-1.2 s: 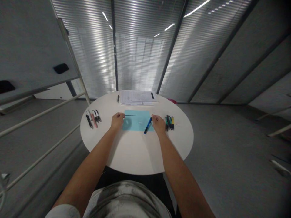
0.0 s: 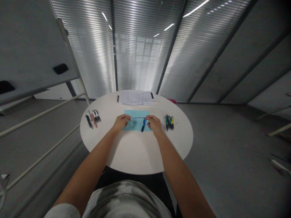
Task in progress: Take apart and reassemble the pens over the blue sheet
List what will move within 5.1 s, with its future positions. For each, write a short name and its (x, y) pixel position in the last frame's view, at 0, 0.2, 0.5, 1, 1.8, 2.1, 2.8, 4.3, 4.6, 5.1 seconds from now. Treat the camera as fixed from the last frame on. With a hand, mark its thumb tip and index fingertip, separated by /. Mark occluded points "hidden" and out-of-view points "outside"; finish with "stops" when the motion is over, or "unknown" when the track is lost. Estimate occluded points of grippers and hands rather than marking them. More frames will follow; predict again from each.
left hand: (130, 117)/(131, 118) (128, 117)/(130, 117) (131, 123)/(134, 122) (132, 123)/(134, 121) (129, 122)/(129, 119) (125, 121)/(126, 118) (123, 121)/(123, 119) stops
right hand: (147, 118)/(147, 117) (147, 118)/(146, 117) (147, 118)/(146, 117) (150, 116)/(150, 116) (143, 123)/(139, 122) (147, 120)/(144, 120) (153, 122)/(151, 122) (143, 123)/(142, 119) (141, 125)/(139, 121) (141, 125)/(140, 121)

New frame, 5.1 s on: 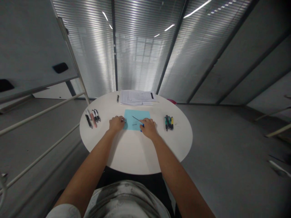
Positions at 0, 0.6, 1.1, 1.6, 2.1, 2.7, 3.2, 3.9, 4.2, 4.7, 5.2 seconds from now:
blue pen barrel with black grip: (143, 126) (144, 124) (144, 126) (145, 125) (142, 123) (140, 120) (140, 119) (137, 119) stops
left hand: (123, 121)/(124, 120) (123, 121)/(124, 120) (123, 121)/(124, 120) (123, 121)/(124, 120) (135, 124)/(137, 117) (136, 123)/(135, 123) (136, 123)/(134, 123) stops
right hand: (141, 125)/(140, 121) (140, 124)/(140, 124) (143, 122)/(141, 123) (144, 118)/(144, 119) (144, 118)/(142, 118) (151, 113)/(150, 114) (153, 112)/(153, 113) (148, 114)/(149, 114) stops

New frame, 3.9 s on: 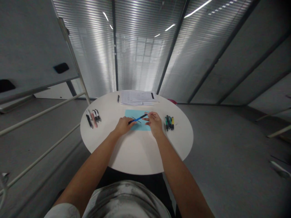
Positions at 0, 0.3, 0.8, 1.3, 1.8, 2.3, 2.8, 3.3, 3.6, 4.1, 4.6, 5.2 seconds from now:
blue pen barrel with black grip: (138, 119) (138, 119) (138, 119) (138, 119) (138, 119) (139, 118) (151, 116) (144, 122) (144, 121) (144, 120) (143, 121) (142, 122)
thin ink refill: (137, 120) (137, 120) (137, 120) (137, 120) (137, 120) (137, 120) (137, 120) (137, 120) (137, 120) (132, 115) (129, 114) (129, 114)
left hand: (136, 122)/(134, 124) (136, 122)/(135, 124) (136, 122)/(134, 125) (136, 123)/(134, 124) (135, 122)/(135, 123) (137, 122)/(135, 126) (132, 118)/(133, 121) (126, 118)/(129, 116) (123, 116)/(126, 116) (132, 117)/(133, 119) (133, 116)/(133, 118) (131, 114)/(132, 116)
right hand: (149, 114)/(150, 114) (151, 113)/(151, 114) (151, 114)/(152, 113) (149, 114)/(150, 114) (146, 116)/(147, 115) (142, 118)/(141, 118) (149, 115)/(149, 114) (144, 124)/(144, 124) (145, 123)/(145, 123) (141, 120)/(141, 120) (139, 121)/(140, 121) (139, 122)/(139, 122)

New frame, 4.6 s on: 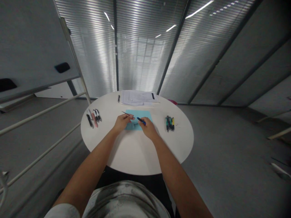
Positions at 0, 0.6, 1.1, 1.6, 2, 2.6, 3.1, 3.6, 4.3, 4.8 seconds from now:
left hand: (133, 116)/(133, 118) (131, 115)/(132, 116) (134, 117)/(134, 118) (135, 120)/(136, 118) (134, 119)/(135, 116) (126, 116)/(129, 115) (126, 116)/(128, 115) (125, 116)/(128, 115) (131, 119)/(132, 115) (136, 121)/(135, 122)

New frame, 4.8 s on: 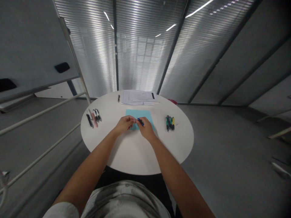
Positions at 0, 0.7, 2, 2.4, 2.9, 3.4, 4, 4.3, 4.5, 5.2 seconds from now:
left hand: (136, 121)/(135, 121) (133, 117)/(132, 116) (132, 117)/(132, 116) (133, 118)/(132, 116) (134, 118)/(133, 117) (135, 120)/(135, 120) (135, 120)/(135, 120) (134, 120)/(134, 119) (135, 120)/(134, 121) (129, 121)/(126, 120)

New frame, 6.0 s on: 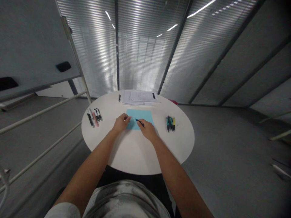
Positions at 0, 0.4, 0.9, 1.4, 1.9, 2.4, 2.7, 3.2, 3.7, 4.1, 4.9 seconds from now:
small pen tip cone: (126, 119) (128, 119) (134, 119) (135, 119) (135, 120) hidden hidden hidden hidden hidden hidden
left hand: (131, 118)/(129, 119) (134, 119)/(133, 119) (134, 118)/(135, 120) (134, 119)/(135, 119) (135, 119)/(136, 119) (136, 121)/(135, 121) (136, 121)/(135, 122) (136, 122)/(135, 122) (136, 122)/(136, 120) stops

